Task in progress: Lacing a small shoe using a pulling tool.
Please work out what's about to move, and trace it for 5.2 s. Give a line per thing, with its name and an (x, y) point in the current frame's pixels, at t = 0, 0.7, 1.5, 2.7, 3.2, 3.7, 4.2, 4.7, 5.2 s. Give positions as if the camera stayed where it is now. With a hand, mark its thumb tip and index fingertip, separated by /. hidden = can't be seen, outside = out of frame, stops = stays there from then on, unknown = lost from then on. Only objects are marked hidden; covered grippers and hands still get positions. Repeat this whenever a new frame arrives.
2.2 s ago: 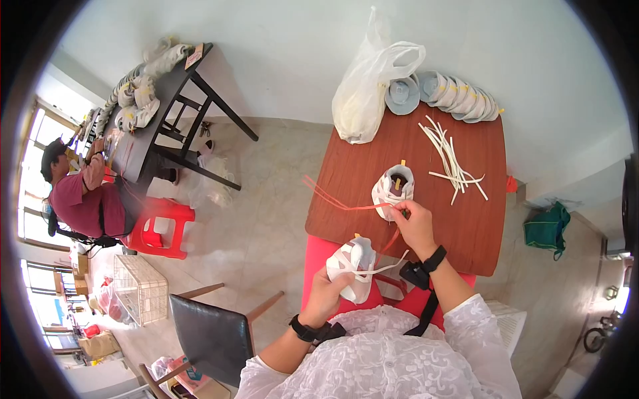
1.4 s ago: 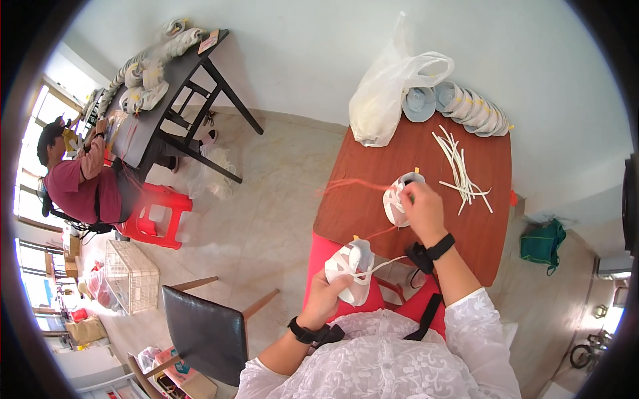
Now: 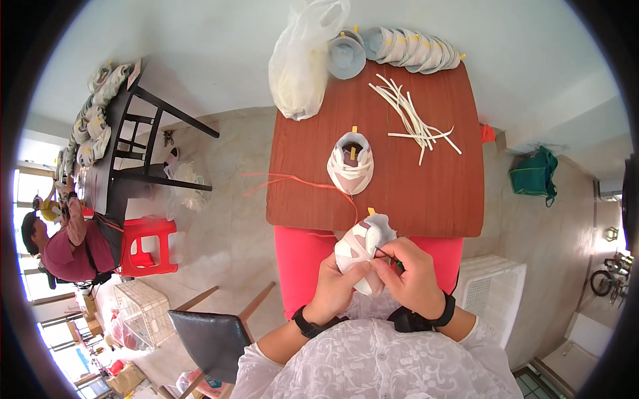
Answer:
white and pink small shoe upper: (362, 249) (360, 248) (353, 251) (345, 250) (342, 246) (338, 242) (342, 238) (343, 241) (348, 240)
green-handled lace pulling tool: (391, 258) (391, 256) (373, 259) (362, 262) (359, 261) (366, 259) hidden hidden hidden
white shoelace: (360, 253) (359, 252) (357, 257) (357, 257) (370, 239) (354, 252) (361, 240) (354, 245) hidden
left hand: (366, 265)/(366, 246) (364, 265)/(364, 244) (354, 262)/(353, 245) (350, 266)/(346, 248) (352, 265)/(350, 252) (347, 259)/(346, 248) (349, 255)/(348, 242) (346, 256)/(346, 246) (348, 256)/(348, 252)
right hand: (378, 262)/(383, 254) (375, 264)/(383, 260) (380, 266)/(381, 257) (375, 270)/(375, 267) (370, 270)/(372, 270) (362, 263)/(368, 262) (360, 260)/(365, 260) (359, 258)/(362, 254) (359, 258)/(363, 255)

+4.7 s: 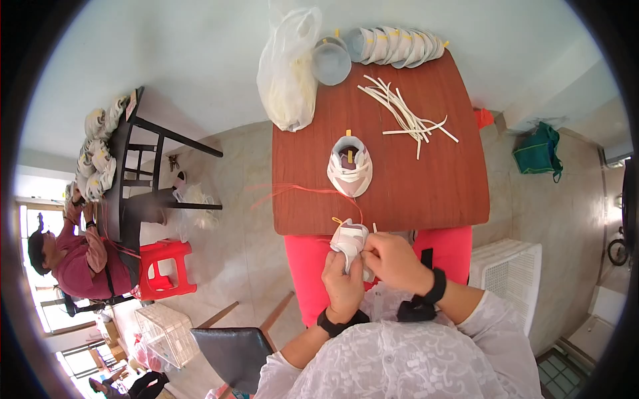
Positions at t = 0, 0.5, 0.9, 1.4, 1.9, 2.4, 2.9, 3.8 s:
white and pink small shoe upper: (349, 242) (355, 241) (357, 238) (358, 237) (362, 250) (364, 257) (366, 259) (368, 262)
green-handled lace pulling tool: hidden hidden hidden hidden (397, 241) (390, 249) stops
white shoelace: (360, 245) hidden hidden hidden (369, 260) (371, 265) (374, 268) (375, 272)
left hand: (354, 257)/(354, 247) (356, 256)/(356, 252) (358, 255)/(358, 251) (358, 249)/(356, 244) (353, 250)/(355, 235) (359, 256)/(358, 236) (365, 263)/(365, 238) (365, 264)/(368, 248)
right hand: (366, 257)/(370, 253) (367, 258)/(371, 253) (370, 251)/(372, 247) (369, 251)/(372, 249) (383, 249)/(383, 239) (375, 258)/(370, 248) (377, 261)/(370, 249) (383, 251)/(386, 238)

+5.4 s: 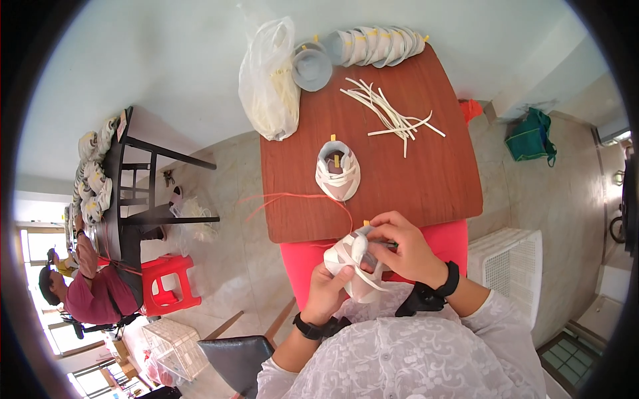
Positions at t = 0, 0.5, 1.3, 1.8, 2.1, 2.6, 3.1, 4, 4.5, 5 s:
white and pink small shoe upper: (355, 262) (353, 265) (355, 265) (352, 258) (347, 253) (346, 254) (337, 250) (355, 260) (353, 255) (351, 256)
green-handled lace pulling tool: (385, 243) (393, 244) (377, 256) (384, 249) (391, 268) (387, 264) (399, 252) (403, 252) (406, 252) (411, 248)
white shoelace: (363, 276) (354, 279) (363, 291) (364, 281) (357, 268) (361, 268) (359, 257) (353, 277) (368, 265) (369, 264)
left hand: (350, 267)/(358, 257) (332, 266)/(345, 256) (353, 270)/(359, 254) (353, 268)/(355, 252) (340, 262)/(341, 242) (340, 261)/(341, 242) (333, 261)/(330, 243) (343, 281)/(347, 263) (340, 264)/(346, 250) (340, 266)/(343, 248)
right hand: (373, 250)/(373, 241) (377, 244)/(379, 236) (371, 264)/(367, 257) (373, 253)/(372, 242) (371, 277)/(370, 264) (377, 268)/(382, 263) (387, 257)/(385, 257) (376, 261)/(374, 238) (388, 257)/(389, 250) (395, 251)/(394, 251)

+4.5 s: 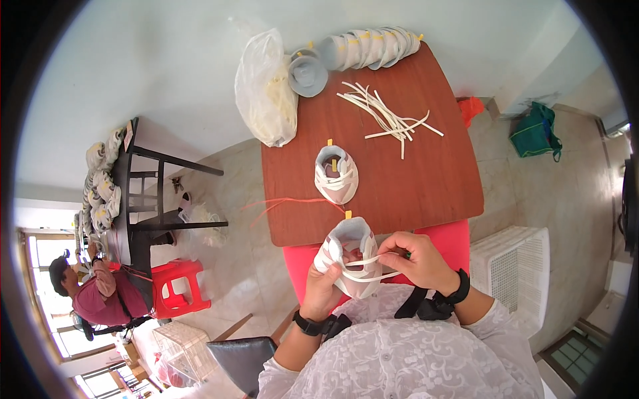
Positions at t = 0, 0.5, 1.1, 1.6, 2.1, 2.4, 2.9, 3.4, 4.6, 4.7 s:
green-handled lace pulling tool: (400, 254) (406, 250) (405, 246) (410, 243) (419, 245) (414, 255) (417, 250) (416, 249) (392, 252) (396, 248)
left hand: (335, 267)/(342, 253) (336, 269)/(340, 251) (333, 270)/(343, 258) (330, 271)/(341, 260) (327, 268)/(336, 253) (326, 265)/(334, 249) (333, 263)/(336, 244) (333, 263)/(335, 244) (354, 281)/(349, 245) (354, 281)/(349, 244)
right hand: (383, 259)/(383, 252) (389, 253)/(389, 253) (384, 255)/(385, 259) (391, 252)/(391, 258) (397, 244)/(399, 237) (394, 262)/(392, 259) (401, 258)/(403, 259) (401, 256)/(405, 255) (377, 261)/(381, 240) (376, 263)/(379, 240)

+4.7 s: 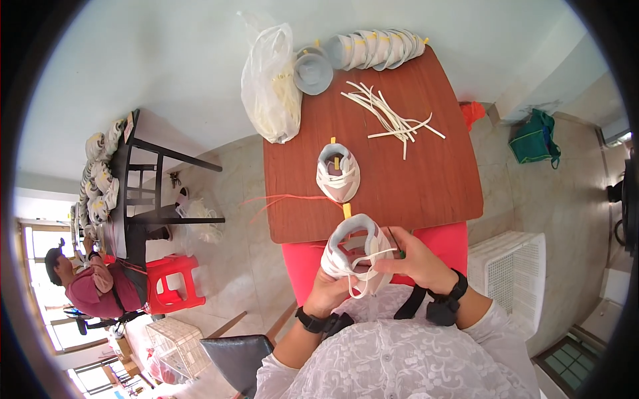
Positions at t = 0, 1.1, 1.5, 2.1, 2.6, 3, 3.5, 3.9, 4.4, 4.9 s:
green-handled lace pulling tool: (397, 246) (403, 240) (383, 261) (380, 259) (393, 258) (408, 253) (407, 245) (367, 267) (405, 246) (408, 251)
white shoelace: (359, 269) (367, 265) (363, 274) (368, 272) (366, 263) (371, 265) (372, 257) (352, 261) (367, 259) (372, 258)
left hand: (354, 279)/(350, 242) (357, 271)/(355, 245) (363, 278)/(364, 256) (363, 274)/(367, 258) (343, 269)/(347, 241) (351, 273)/(350, 241) (351, 270)/(346, 238) (350, 268)/(350, 247) (346, 269)/(348, 244) (355, 272)/(349, 239)
right hand: (377, 261)/(380, 238) (391, 236)/(393, 228) (375, 272)/(369, 263) (376, 265)/(377, 254) (379, 266)/(385, 253) (391, 256)/(389, 250) (387, 249)/(392, 235) (360, 273)/(366, 262) (383, 255)/(378, 242) (392, 252)/(388, 257)

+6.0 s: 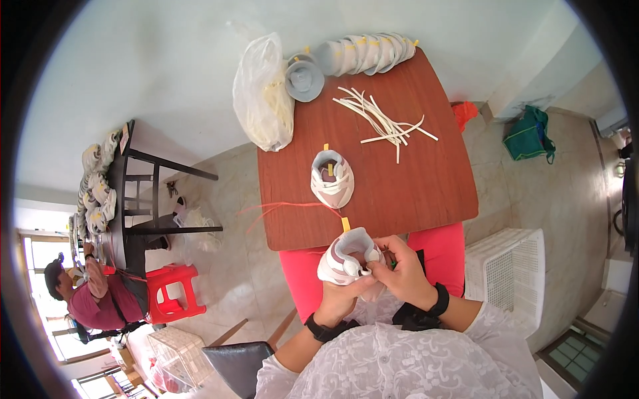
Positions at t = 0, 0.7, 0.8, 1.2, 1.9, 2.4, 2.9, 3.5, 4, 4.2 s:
white and pink small shoe upper: (350, 260) (342, 256) (343, 254) (343, 251) (345, 251) (338, 250) (341, 254) (338, 254) (342, 254) (344, 254)
green-handled lace pulling tool: (387, 257) (384, 254) (385, 252) (386, 259) (379, 262) (382, 255) (383, 242) (388, 249) (365, 270) (368, 261)
left hand: (368, 281)/(356, 249) (360, 265)/(347, 241) (359, 263)/(347, 239) (357, 262)/(348, 237) (364, 264)/(355, 242) (354, 263)/(347, 236) (351, 266)/(342, 241) (351, 263)/(345, 244) (355, 266)/(347, 248) (356, 267)/(349, 246)
right hand: (371, 264)/(372, 245) (363, 265)/(365, 249) (364, 263)/(366, 247) (369, 260)/(372, 256) (373, 264)/(378, 256) (371, 258)/(370, 257) (362, 250)/(358, 236) (366, 255)/(371, 237) (366, 269)/(366, 264) (364, 267)/(366, 260)

